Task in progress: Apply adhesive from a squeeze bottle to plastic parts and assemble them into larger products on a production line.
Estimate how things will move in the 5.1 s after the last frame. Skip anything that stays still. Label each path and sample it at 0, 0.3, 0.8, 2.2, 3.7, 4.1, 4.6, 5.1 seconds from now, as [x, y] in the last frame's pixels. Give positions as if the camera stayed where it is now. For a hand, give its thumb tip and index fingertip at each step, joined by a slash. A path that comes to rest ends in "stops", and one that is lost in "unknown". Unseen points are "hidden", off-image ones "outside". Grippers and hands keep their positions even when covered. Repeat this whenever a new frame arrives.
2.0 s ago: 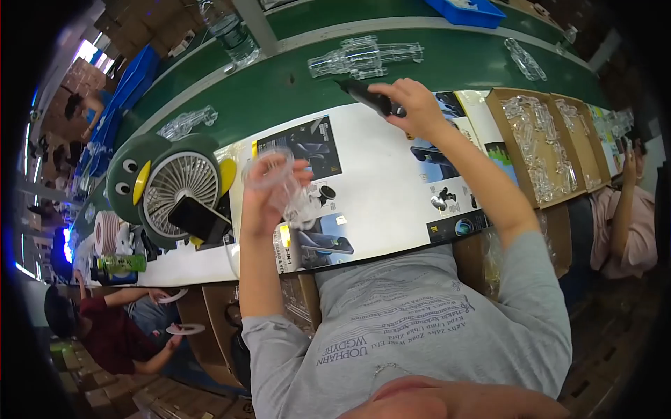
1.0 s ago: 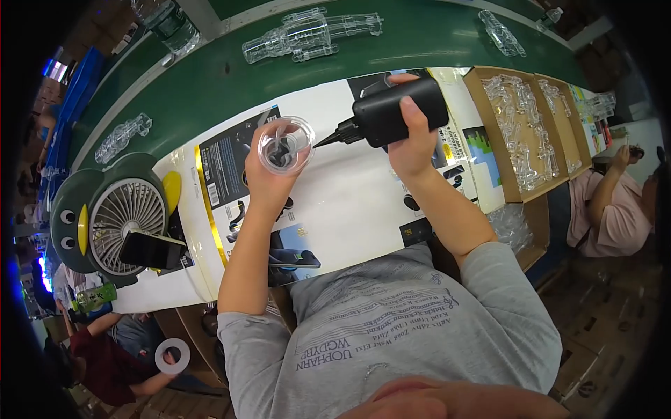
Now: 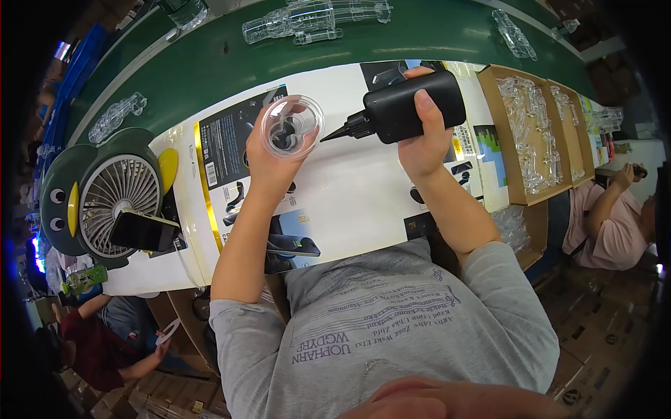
black adhesive squeeze bottle: [410, 107] [411, 106] [413, 104] [421, 97] [429, 92] [430, 92] [428, 93] [427, 97]
clear plastic flanged tube: [291, 128] [292, 127] [292, 128] [296, 133] [311, 142] [316, 148] [323, 155] [330, 164]
left hand: [315, 131]/[295, 101] [316, 130]/[295, 100] [315, 133]/[295, 102] [320, 136]/[300, 105] [327, 149]/[317, 117] [329, 157]/[327, 122] [335, 164]/[334, 130] [336, 176]/[341, 143]
right hand: [420, 96]/[409, 76] [422, 95]/[410, 75] [424, 89]/[415, 71] [434, 84]/[426, 66] [442, 80]/[431, 61] [443, 80]/[431, 61] [441, 82]/[429, 62] [440, 84]/[426, 64]

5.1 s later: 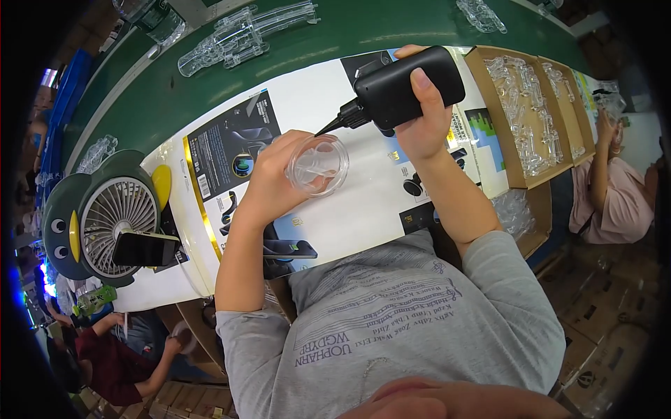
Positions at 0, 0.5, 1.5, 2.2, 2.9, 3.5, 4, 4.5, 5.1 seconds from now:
black adhesive squeeze bottle: [406, 88] [402, 94] [395, 106] [392, 117] [390, 122] [390, 130] [390, 135] [389, 138] [387, 143]
clear plastic flanged tube: [317, 166] [322, 173] [329, 187] [329, 191] [329, 193] [327, 194] [326, 195] stops
left hand: [324, 177]/[325, 144] [327, 187]/[330, 151] [330, 208]/[331, 171] [332, 214]/[328, 184] [336, 220]/[328, 186] [338, 218]/[324, 191] [331, 222]/[333, 186] [322, 219]/[332, 189] [325, 222]/[334, 194]
right hand: [417, 72]/[401, 53] [412, 82]/[392, 62] [405, 94]/[385, 71] [401, 107]/[376, 82] [401, 116]/[376, 91] [401, 126]/[372, 102] [400, 133]/[366, 104] [398, 136]/[364, 110] [394, 147]/[361, 120]

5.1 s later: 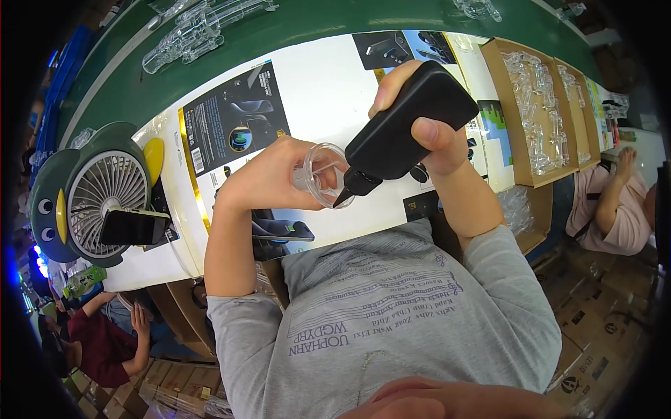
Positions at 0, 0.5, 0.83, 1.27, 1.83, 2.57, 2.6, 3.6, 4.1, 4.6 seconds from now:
black adhesive squeeze bottle: [408, 123] [409, 111] [398, 62] [358, 31] [332, 67] stops
clear plastic flanged tube: [324, 175] [328, 178] [314, 143] [281, 115] [274, 115] [259, 107] [258, 108] [349, 94] [349, 108] [340, 116]
clear plastic body with side tubes: [476, 8] [476, 8] [476, 8] [476, 8] [476, 8] [476, 8] outside [254, 64] [230, 87] [206, 115]
left hand: [326, 203]/[338, 173] [328, 208]/[329, 178] [333, 175]/[331, 131] [308, 124]/[293, 82] [303, 115]/[283, 79] [288, 102]/[268, 60] [288, 100]/[271, 59] [206, 79]/[225, 62] [174, 90]/[191, 70] [137, 114]/[172, 84]
right hand: [419, 128]/[378, 95] [424, 109]/[384, 75] [424, 38]/[388, 27] [365, 48]/[369, 18] [349, 83]/[323, 51] outside outside [330, 112]/[321, 84] [330, 135]/[316, 94] [327, 147]/[310, 105]

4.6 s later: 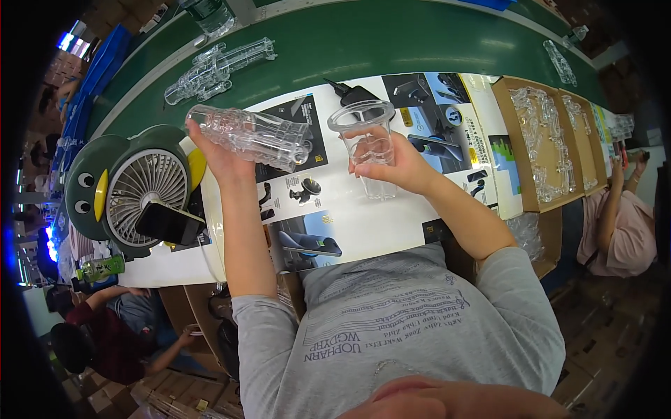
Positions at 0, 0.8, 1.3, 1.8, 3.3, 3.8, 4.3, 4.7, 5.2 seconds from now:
clear plastic flanged tube: [370, 147] [351, 186] [353, 190] [354, 189] [355, 190] [367, 190] [371, 195] [367, 201] [367, 202]
clear plastic body with side tubes: [252, 136] [249, 140] [261, 149] [261, 148] [271, 149] [267, 140] [278, 141] [273, 159] [271, 159]
left hand: [187, 124]/[221, 103] [178, 126]/[204, 99] [178, 137]/[210, 96] [178, 141]/[211, 95] [195, 127]/[228, 93] [207, 114]/[233, 92] [200, 123]/[230, 93] [185, 127]/[197, 115] [191, 125]/[199, 114]
right hand: [359, 172]/[345, 136] [341, 194]/[336, 184] [338, 187]/[333, 186] [338, 188]/[334, 185] [338, 186]/[334, 183] [346, 157]/[327, 185] [354, 173]/[330, 197] [346, 174]/[325, 208] [346, 180]/[328, 205]

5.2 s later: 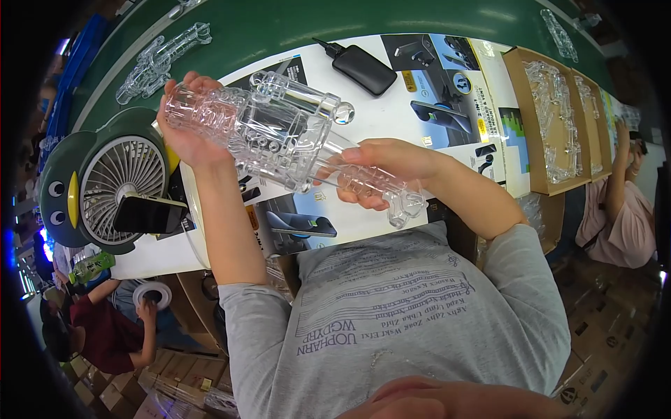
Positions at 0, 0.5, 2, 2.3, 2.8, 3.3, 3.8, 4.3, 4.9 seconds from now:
clear plastic flanged tube: [367, 178] [376, 113] outside outside outside stops
clear plastic body with side tubes: [257, 128] [272, 113] outside outside outside stops
left hand: [162, 102]/[170, 88] [164, 90]/[199, 60] [236, 71]/[255, 58] [235, 73]/[254, 59] [304, 159]/[320, 142] [247, 277]/[239, 268] [268, 246]/[266, 238] [267, 247]/[267, 237] [262, 256]/[262, 244]
right hand: [343, 154]/[322, 181] [381, 127]/[369, 85] [466, 8]/outside outside [454, 115]/[448, 92] [360, 215]/[347, 217] [359, 198]/[348, 200] [358, 200]/[346, 202] [361, 209]/[347, 206]

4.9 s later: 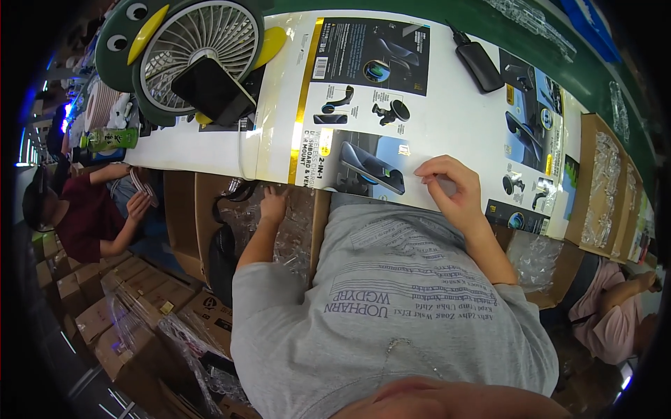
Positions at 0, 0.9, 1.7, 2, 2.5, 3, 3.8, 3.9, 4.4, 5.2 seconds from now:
bunch of clear plastic tubes: hidden [228, 229] [417, 143] [523, 129] [560, 123] [551, 112] [540, 100] [538, 99] [536, 94] [539, 107]
clear plastic flanged tube: hidden hidden [525, 177] [576, 183] [577, 181] [577, 181] [581, 191] [599, 184] [583, 117] [581, 126]
left hand: [285, 201]/[289, 190] [221, 251]/[204, 237] [399, 123]/[397, 104] [510, 109]/[508, 100] [563, 129]/[561, 77] [553, 107]/[539, 62] [531, 91]/[504, 47] [528, 88]/[499, 45] [523, 88]/[503, 49] [533, 246]/[564, 229]
right hand: [433, 181]/[423, 172] [417, 189]/[406, 179] [547, 182]/[542, 152] [599, 179]/[596, 158] [578, 175]/[605, 172] [582, 166]/[598, 155] [561, 197]/[579, 178] [578, 188]/[598, 172] [565, 128]/[573, 117] [568, 164]/[557, 163]

